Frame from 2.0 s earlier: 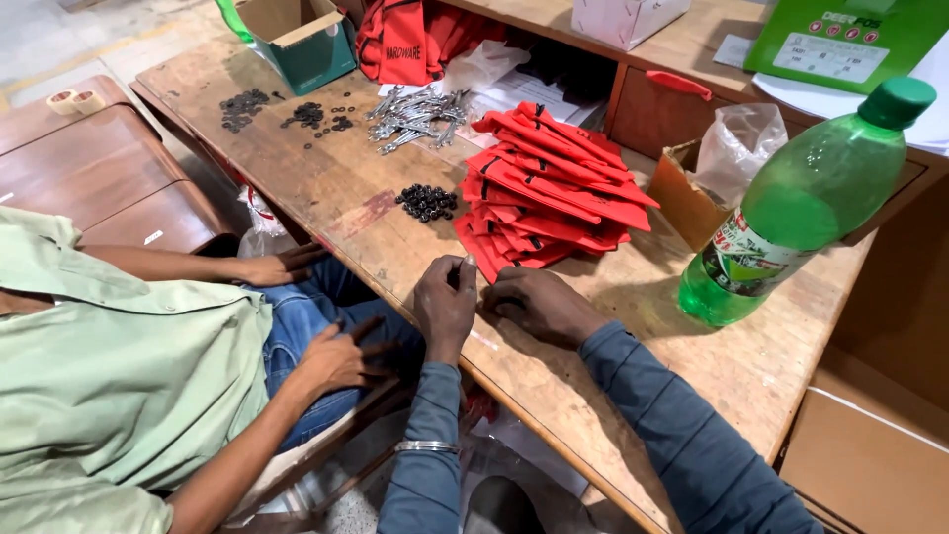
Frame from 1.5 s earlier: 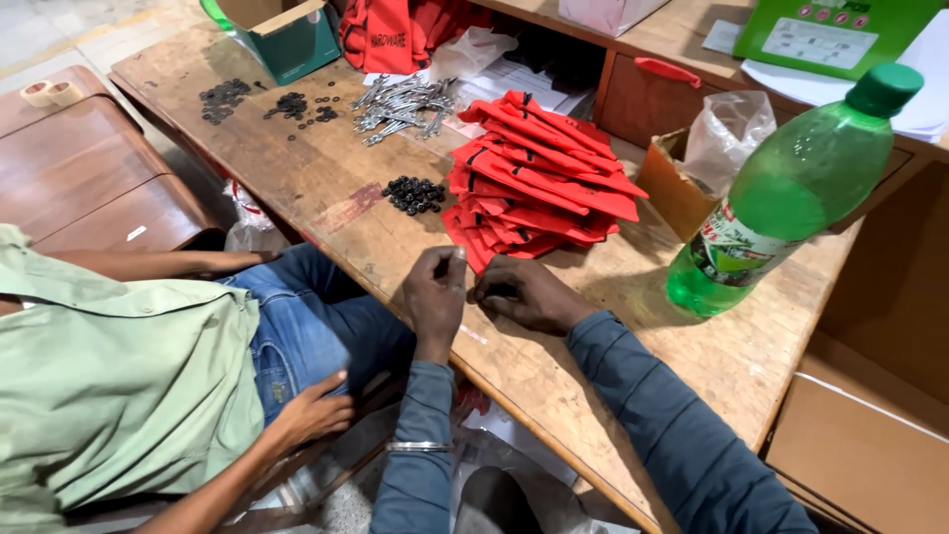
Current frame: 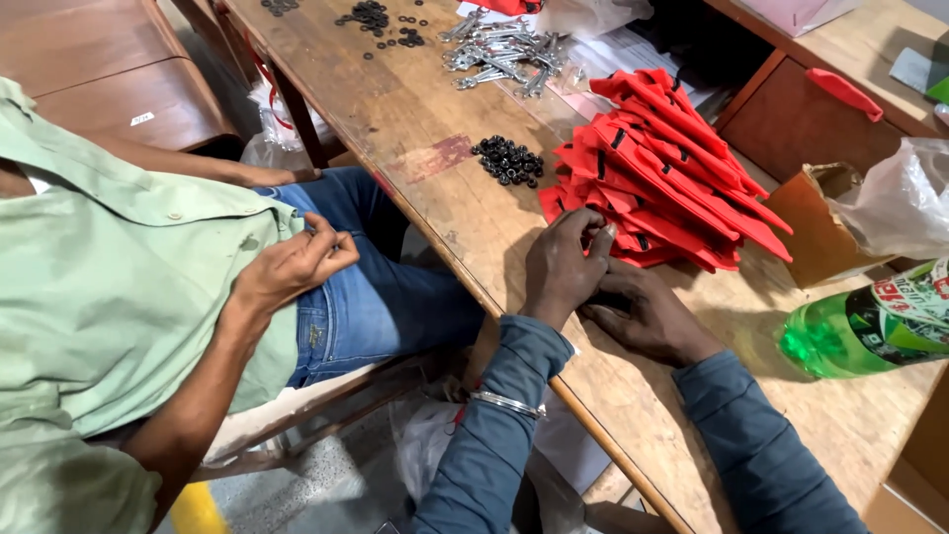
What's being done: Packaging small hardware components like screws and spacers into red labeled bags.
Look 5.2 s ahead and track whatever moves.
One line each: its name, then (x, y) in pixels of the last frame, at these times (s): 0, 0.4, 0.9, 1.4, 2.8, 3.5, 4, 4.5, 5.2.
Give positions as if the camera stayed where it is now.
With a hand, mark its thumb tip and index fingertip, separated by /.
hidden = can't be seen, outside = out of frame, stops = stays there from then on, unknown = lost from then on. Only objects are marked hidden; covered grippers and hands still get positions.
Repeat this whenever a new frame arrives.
right hand: (589, 315)/(579, 296) (591, 314)/(580, 292) (594, 313)/(580, 294) (595, 310)/(583, 295) (590, 313)/(577, 289) (598, 318)/(588, 302) (607, 325)/(595, 309) stops

